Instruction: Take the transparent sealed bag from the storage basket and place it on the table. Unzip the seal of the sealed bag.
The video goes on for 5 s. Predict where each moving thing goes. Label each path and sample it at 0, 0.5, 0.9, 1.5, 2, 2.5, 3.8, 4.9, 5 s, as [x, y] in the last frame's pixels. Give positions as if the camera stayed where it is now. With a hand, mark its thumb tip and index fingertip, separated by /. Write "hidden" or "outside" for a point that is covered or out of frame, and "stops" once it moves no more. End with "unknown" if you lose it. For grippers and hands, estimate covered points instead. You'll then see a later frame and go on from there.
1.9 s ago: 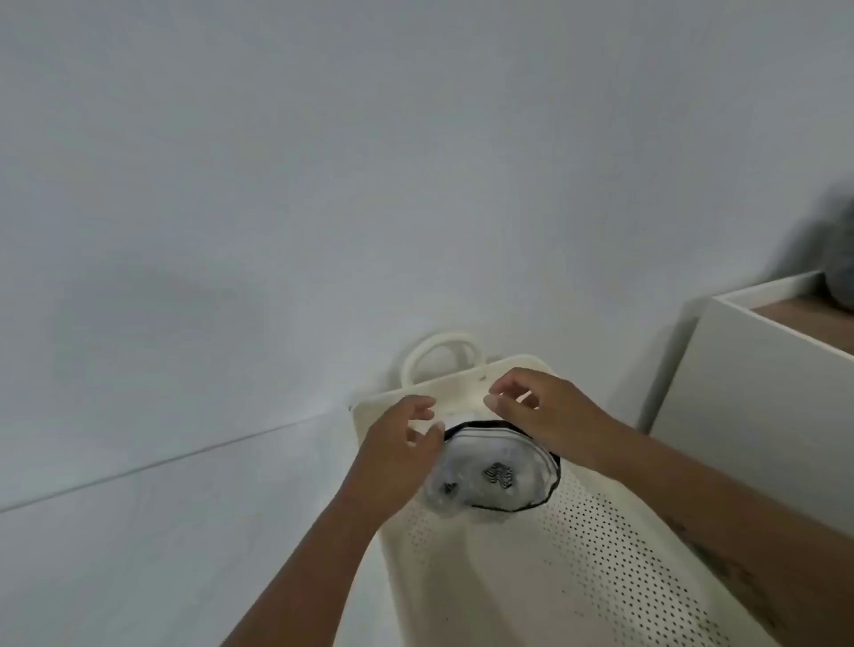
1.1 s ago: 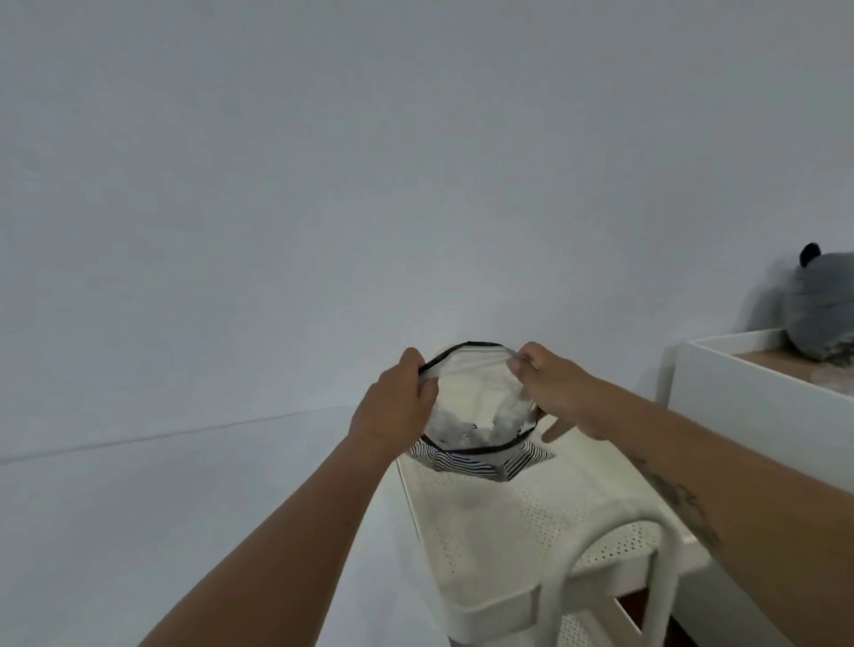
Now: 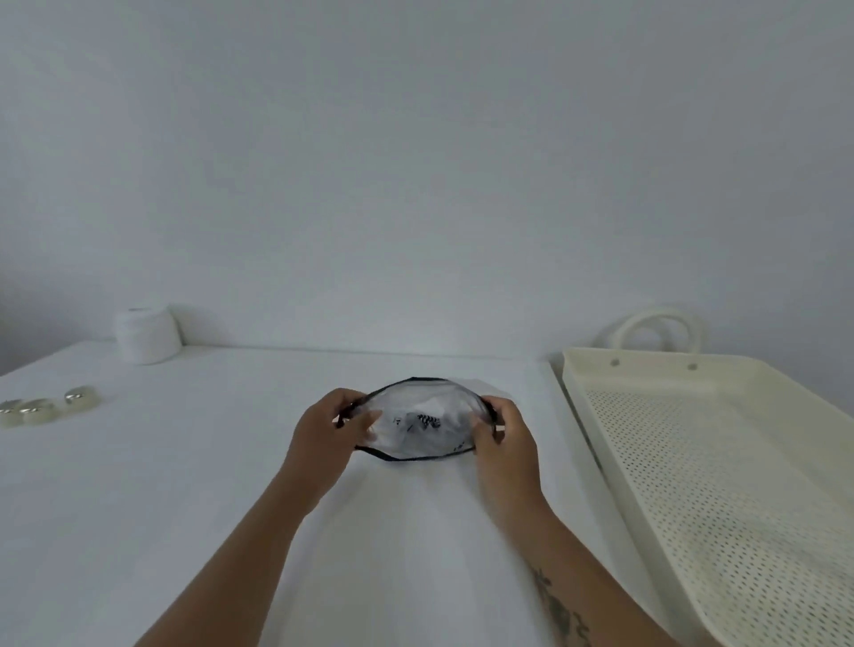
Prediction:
clear zip bag with black stripes: [419, 419] [439, 424] [433, 420] [422, 414] [429, 419] [427, 416] [405, 404] [438, 406] [438, 410]
left hand: [376, 413]/[375, 409] [403, 421]/[387, 428] [377, 417]/[381, 417] [336, 422]/[350, 418] [376, 406]/[384, 407] [360, 408]/[369, 409] [435, 451]/[436, 426] [395, 406]/[393, 406] [395, 408]/[391, 412]
right hand: [475, 418]/[471, 403] [495, 415]/[501, 414] [499, 417]/[491, 421] [501, 429]/[493, 422] [486, 419]/[482, 409] [501, 426]/[488, 418] [461, 425]/[457, 422] [465, 438]/[462, 400] [475, 433]/[468, 395]

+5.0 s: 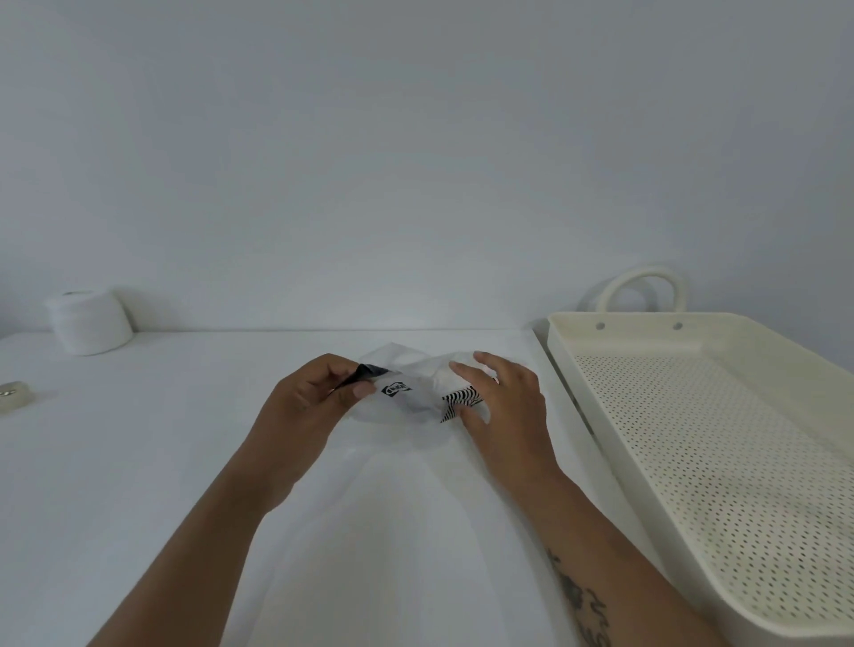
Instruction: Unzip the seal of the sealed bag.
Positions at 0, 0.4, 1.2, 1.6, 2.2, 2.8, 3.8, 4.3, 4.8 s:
clear zip bag with black stripes: [419, 383] [414, 383] [414, 378] [417, 383] [419, 382] [421, 380] [407, 383] [403, 388] [394, 393]
left hand: [370, 383]/[366, 388] [353, 378]/[350, 380] [388, 397]/[396, 404] [400, 409]/[406, 412] [402, 427]/[397, 428] [406, 417]/[405, 421] [393, 412]/[394, 415] [389, 418]/[387, 411] [399, 416]/[391, 413]
right hand: [460, 406]/[452, 366] [486, 394]/[482, 395] [420, 398]/[420, 382] [415, 405]/[412, 407] [413, 419]/[409, 421] [414, 412]/[409, 414] [428, 393]/[425, 399] [451, 381]/[451, 384] [443, 402]/[440, 409]

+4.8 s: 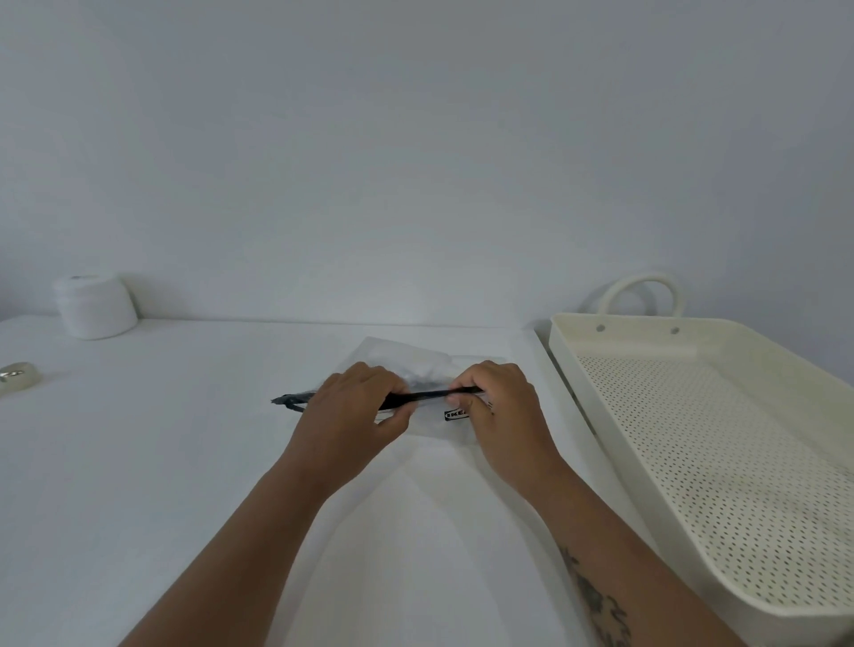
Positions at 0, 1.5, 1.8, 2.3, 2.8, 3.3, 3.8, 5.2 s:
clear zip bag with black stripes: [406, 383] [392, 380] [400, 382] [404, 384] [418, 382] [426, 379] stops
left hand: [410, 406]/[402, 402] [426, 406]/[422, 407] [416, 399]/[412, 403] [378, 393]/[381, 393] [410, 406]/[408, 409] [393, 399]/[392, 401] [409, 414]/[406, 413] [396, 417]/[398, 406]
right hand: [452, 393]/[450, 400] [433, 401]/[430, 408] [462, 384]/[458, 388] [480, 376]/[475, 375] [451, 393]/[447, 399] [482, 384]/[474, 391] [446, 398]/[437, 398] [432, 400]/[429, 403]

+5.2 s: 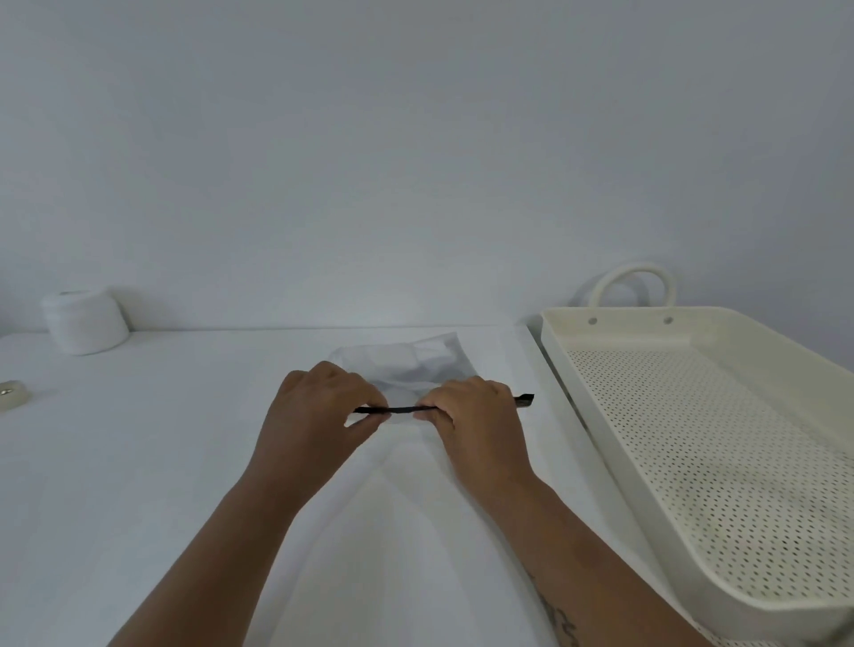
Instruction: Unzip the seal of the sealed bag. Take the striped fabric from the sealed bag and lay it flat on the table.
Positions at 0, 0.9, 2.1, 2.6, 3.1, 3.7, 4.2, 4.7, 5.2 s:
clear zip bag with black stripes: [407, 376] [365, 377] [393, 380] [391, 380] [400, 387] [418, 405] [415, 428] [412, 439] [412, 443]
left hand: [381, 421]/[382, 410] [394, 415]/[396, 412] [376, 419]/[375, 423] [338, 428]/[346, 395] [402, 438]/[401, 423] [372, 414]/[355, 437] [383, 426]/[377, 415] [379, 415]/[374, 395] [385, 426]/[374, 398]
right hand: [418, 403]/[415, 405] [414, 412]/[420, 425] [451, 404]/[446, 410] [461, 405]/[444, 410] [412, 418]/[410, 390] [464, 425]/[446, 444] [410, 384]/[405, 355] [392, 402]/[387, 378] [428, 393]/[435, 368]

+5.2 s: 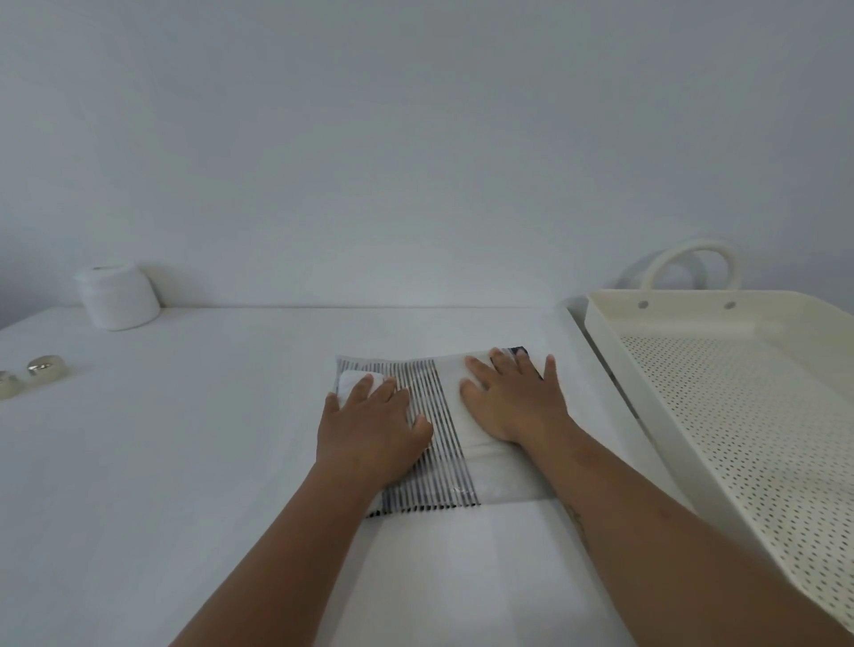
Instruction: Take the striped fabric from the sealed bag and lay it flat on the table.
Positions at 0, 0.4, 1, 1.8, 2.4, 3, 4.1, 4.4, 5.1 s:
clear zip bag with black stripes: [447, 431] [450, 428] [454, 429] [459, 427] [468, 457] [466, 455] [428, 496] [424, 484] [425, 467]
left hand: [421, 413]/[407, 383] [399, 386]/[397, 369] [414, 397]/[385, 370] [429, 445]/[411, 398] [431, 418]/[425, 393] [438, 418]/[412, 377] [432, 469]/[406, 413] [421, 474]/[396, 409] [424, 490]/[384, 431]
right hand: [465, 379]/[470, 352] [431, 376]/[416, 347] [486, 387]/[504, 360] [478, 437]/[503, 390] [486, 414]/[479, 381] [476, 402]/[494, 366] [436, 436]/[426, 396] [490, 441]/[500, 398] [469, 482]/[477, 428]

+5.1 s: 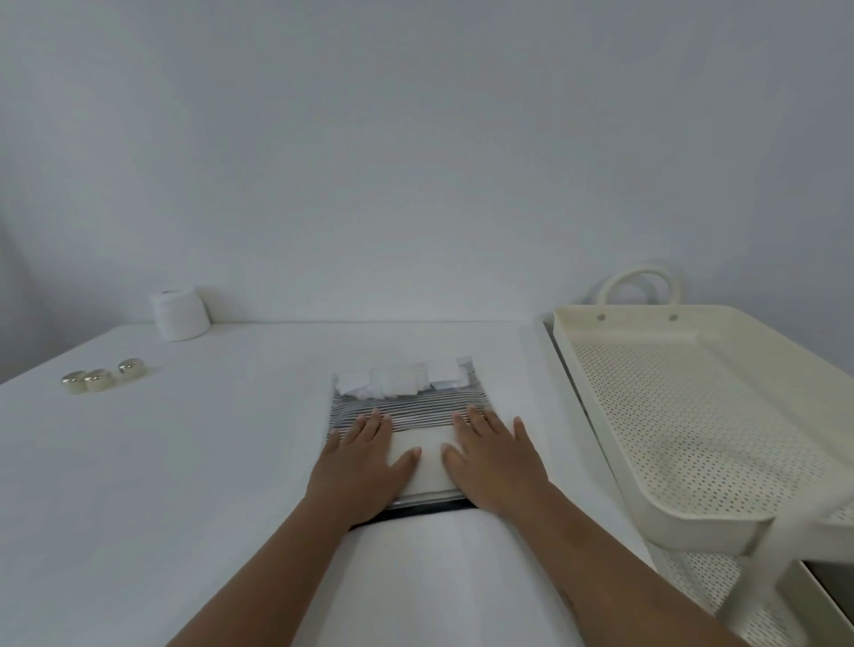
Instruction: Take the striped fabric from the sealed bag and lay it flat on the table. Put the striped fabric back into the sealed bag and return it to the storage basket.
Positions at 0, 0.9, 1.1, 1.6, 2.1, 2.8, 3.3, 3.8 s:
clear zip bag with black stripes: [416, 434] [425, 436] [427, 426] [443, 339] [602, 282] [757, 309] [689, 294] [689, 354]
left hand: [414, 447]/[387, 410] [426, 505]/[434, 495] [432, 478]/[432, 476] [421, 233]/[423, 240] [558, 152]/[556, 152] [715, 191]/[721, 189] [674, 255]/[683, 258] [682, 386]/[691, 391]
right hand: [447, 442]/[456, 407] [460, 502]/[449, 493] [483, 470]/[466, 478] [488, 220]/[475, 231] [670, 142]/[644, 143] [817, 188]/[792, 192] [761, 255]/[732, 263] [757, 399]/[738, 400]

